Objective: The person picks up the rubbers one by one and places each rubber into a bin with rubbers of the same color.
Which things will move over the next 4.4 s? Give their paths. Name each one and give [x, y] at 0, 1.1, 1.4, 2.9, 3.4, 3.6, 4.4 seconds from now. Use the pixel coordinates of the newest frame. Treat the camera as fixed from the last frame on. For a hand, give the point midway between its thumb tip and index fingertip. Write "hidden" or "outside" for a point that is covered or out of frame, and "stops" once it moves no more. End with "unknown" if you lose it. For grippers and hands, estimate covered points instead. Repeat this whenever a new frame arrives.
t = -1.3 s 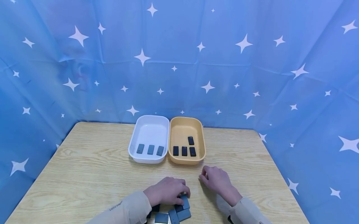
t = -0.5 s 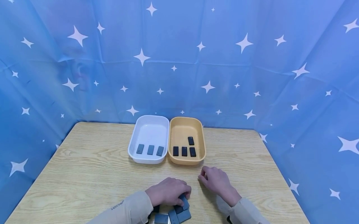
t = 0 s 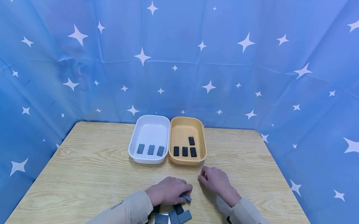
blue-grey rubber: [186, 197] [185, 194] [186, 192] [167, 158] [162, 146] [160, 141] [162, 133]
left hand: [191, 200] [192, 197] [193, 194] [177, 159] [169, 145] [168, 142] [167, 134]

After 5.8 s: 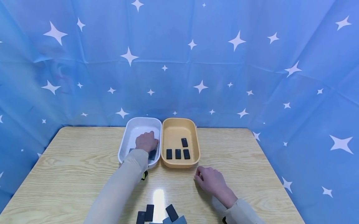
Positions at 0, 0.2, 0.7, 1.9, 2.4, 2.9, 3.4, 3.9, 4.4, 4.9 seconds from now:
black rubber: [172, 213] [172, 213] [172, 213] [172, 213] [172, 213] [172, 213] [171, 211] [169, 205] [169, 205] [171, 194]
left hand: [159, 140] [158, 140] [153, 138] [150, 176] [150, 188] stops
right hand: [201, 178] [201, 178] [199, 179] [195, 184] [182, 200] [173, 207] [169, 211] [170, 206] [171, 207] [174, 196]

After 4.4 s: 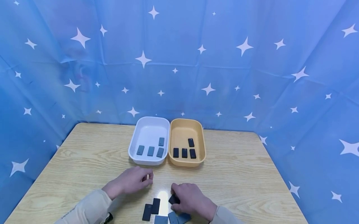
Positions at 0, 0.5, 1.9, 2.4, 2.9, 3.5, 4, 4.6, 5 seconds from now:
black rubber: [174, 200] [177, 190] [184, 181] [185, 178] [185, 173] [190, 158] [189, 148] [187, 141] [185, 139]
right hand: [177, 202] [180, 191] [186, 182] [187, 179] [188, 173] [192, 159] [190, 149] [189, 143] [188, 141]

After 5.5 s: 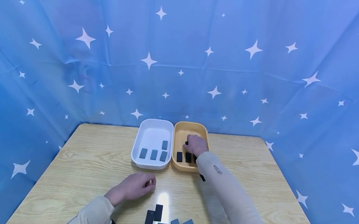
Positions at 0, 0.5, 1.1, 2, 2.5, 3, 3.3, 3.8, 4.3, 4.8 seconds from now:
left hand: [158, 189] [157, 188] [157, 188] [157, 188] [159, 189] [160, 191] [162, 192] [167, 195] [173, 205] [173, 223]
right hand: [190, 145] [190, 146] [189, 145] [195, 143] [199, 145] [201, 154] [202, 163] [201, 176] [202, 182] [197, 185]

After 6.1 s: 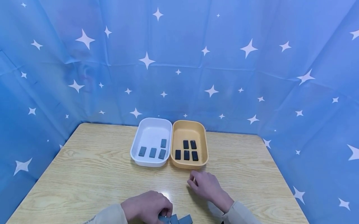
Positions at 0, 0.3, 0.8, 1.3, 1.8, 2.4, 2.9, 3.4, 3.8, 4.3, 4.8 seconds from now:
blue-grey rubber: [164, 220] [165, 216] [166, 205] [167, 191] [166, 189] [165, 185] [163, 179] [160, 169] [158, 160] [157, 152] [155, 142]
left hand: [171, 222] [172, 218] [174, 206] [174, 193] [174, 190] [171, 187] [169, 181] [167, 170] [165, 162] [163, 154] [160, 144]

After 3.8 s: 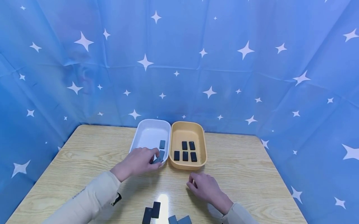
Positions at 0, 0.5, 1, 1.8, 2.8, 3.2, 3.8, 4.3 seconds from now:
blue-grey rubber: [157, 161] [156, 153] [154, 143] [153, 139] [157, 141] stops
left hand: [164, 162] [162, 155] [159, 145] [157, 141] [159, 142] [160, 141] [156, 138] [154, 147]

